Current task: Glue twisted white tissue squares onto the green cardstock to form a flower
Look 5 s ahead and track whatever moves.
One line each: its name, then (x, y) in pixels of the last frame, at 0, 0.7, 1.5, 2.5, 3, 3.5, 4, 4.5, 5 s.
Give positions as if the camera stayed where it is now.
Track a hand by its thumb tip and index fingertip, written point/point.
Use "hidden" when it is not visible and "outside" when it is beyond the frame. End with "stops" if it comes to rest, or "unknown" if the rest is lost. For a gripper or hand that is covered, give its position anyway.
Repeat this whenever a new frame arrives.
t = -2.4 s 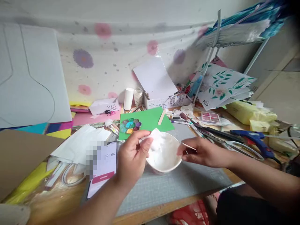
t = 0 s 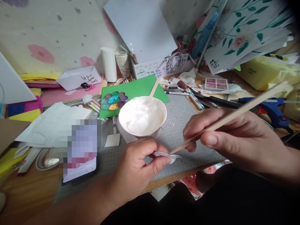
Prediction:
long wooden craft stick: (230, 117) (235, 124) (242, 149) (222, 151) (223, 145) (224, 144) (223, 145) (224, 163) (232, 122)
thin white tissue square: (167, 157) (169, 158) (174, 157) (164, 162) (165, 163) (165, 164) (165, 164) (162, 160) (154, 147)
left hand: (171, 156)/(168, 161) (172, 157)/(169, 163) (172, 160)/(163, 181) (174, 162)/(167, 173) (178, 165)/(169, 178) (175, 164)/(170, 175) (173, 162)/(169, 174) (170, 161)/(162, 168) (159, 151)/(156, 165)
right hand: (196, 140)/(192, 139) (189, 149)/(189, 151) (208, 163)/(198, 164) (199, 161)/(184, 164) (203, 159)/(189, 162) (200, 155)/(186, 159) (203, 160)/(188, 164) (192, 169)/(178, 171) (186, 141)/(179, 147)

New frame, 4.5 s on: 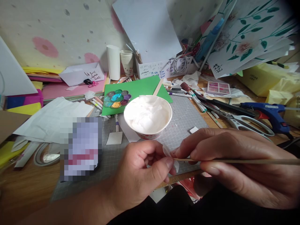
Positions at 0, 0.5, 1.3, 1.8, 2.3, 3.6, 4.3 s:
long wooden craft stick: (240, 161) (250, 120) (225, 83) (209, 86) (201, 90) (201, 86) hidden
thin white tissue square: (171, 158) (162, 145) (153, 132) (151, 131) (148, 130) (150, 126) (155, 146)
left hand: (177, 160)/(168, 166) (166, 149)/(163, 164) (153, 134)/(150, 149) (152, 132)/(152, 149) (152, 132)/(151, 147) (147, 129)/(149, 147) (161, 140)/(160, 147)
right hand: (203, 167)/(191, 168) (199, 139)/(193, 144) (173, 108)/(168, 112) (171, 105)/(165, 114) (165, 113)/(160, 117) (177, 103)/(172, 108) (206, 121)/(195, 127)

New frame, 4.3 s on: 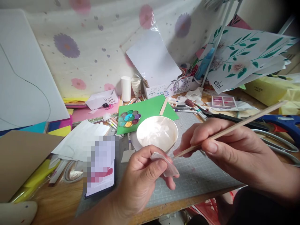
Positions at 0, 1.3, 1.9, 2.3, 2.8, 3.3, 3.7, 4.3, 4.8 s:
long wooden craft stick: (228, 130) (227, 135) (232, 136) (231, 136) (235, 144) (237, 143) (234, 138) (203, 116) (199, 107)
thin white tissue square: (166, 164) (167, 167) (166, 163) (163, 162) (163, 164) (167, 164) (163, 153) (162, 134) (168, 129)
left hand: (170, 160)/(170, 165) (170, 162)/(171, 170) (170, 162)/(173, 168) (170, 165)/(175, 170) (167, 163)/(175, 161) (164, 162)/(170, 154) (178, 179)/(165, 170) (148, 142)/(148, 151) (139, 133)/(139, 140)
right hand: (200, 146)/(194, 150) (191, 153)/(189, 165) (190, 160)/(187, 166) (190, 157)/(185, 164) (190, 164)/(185, 164) (189, 166)/(184, 169) (184, 161)/(180, 170) (177, 132)/(178, 138) (182, 114)/(182, 121)

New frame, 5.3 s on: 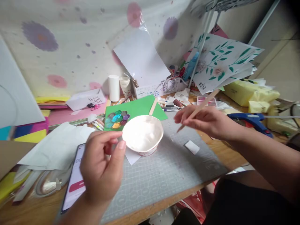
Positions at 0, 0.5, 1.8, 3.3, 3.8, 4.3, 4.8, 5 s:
long wooden craft stick: (198, 109) (208, 131) (208, 134) (235, 141) (206, 133) (203, 131) (199, 131) (198, 130)
layered white tissue square: (192, 147) (192, 147) (191, 148) (186, 159) (178, 155) (177, 157) stops
left hand: (122, 142)/(123, 135) (150, 183)/(163, 183) (183, 198)/(176, 193) (183, 154)/(181, 163) (176, 156)/(179, 160) (178, 157)/(176, 161) (171, 153)/(175, 162) (172, 154)/(175, 164)
right hand: (183, 125)/(182, 128) (198, 144)/(196, 146) (196, 144)/(192, 147) (212, 156)/(205, 162) (190, 144)/(185, 148) (189, 140)/(185, 145) (189, 139)/(185, 144) (187, 136)/(185, 142)

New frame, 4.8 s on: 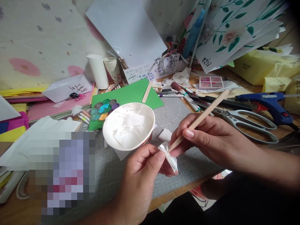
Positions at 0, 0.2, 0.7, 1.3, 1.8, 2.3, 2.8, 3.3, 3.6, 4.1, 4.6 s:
long wooden craft stick: (199, 121) (197, 119) (199, 120) (204, 122) (207, 120) (212, 120) (203, 120) (207, 121) stops
layered white tissue square: (168, 157) (168, 157) (169, 159) (171, 162) (171, 165) (173, 166) (175, 169) stops
left hand: (162, 149)/(168, 159) (163, 149)/(167, 162) (163, 151)/(167, 166) (165, 151)/(167, 169) (167, 153)/(166, 170) (169, 155)/(168, 170) (170, 156)/(169, 169) (168, 156)/(168, 171) stops
right hand: (184, 132)/(179, 138) (182, 128)/(179, 135) (184, 132)/(181, 136) (186, 135)/(183, 140) (187, 132)/(183, 139) (190, 136)/(184, 140) (189, 128)/(184, 132) (193, 133)/(186, 137) (191, 132)/(185, 135) stops

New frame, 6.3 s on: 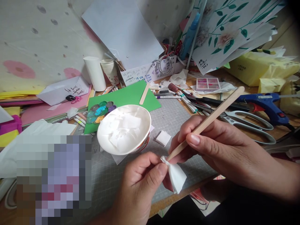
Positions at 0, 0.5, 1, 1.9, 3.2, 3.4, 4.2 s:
long wooden craft stick: (206, 122) (207, 122) (205, 122) (207, 123) (210, 123) (210, 124) (224, 125)
right hand: (188, 136)/(183, 144) (187, 135)/(182, 141) (188, 136)/(183, 141) (188, 138)/(185, 145) (186, 141)/(185, 149) (187, 139)/(185, 147) (182, 146)/(180, 155)

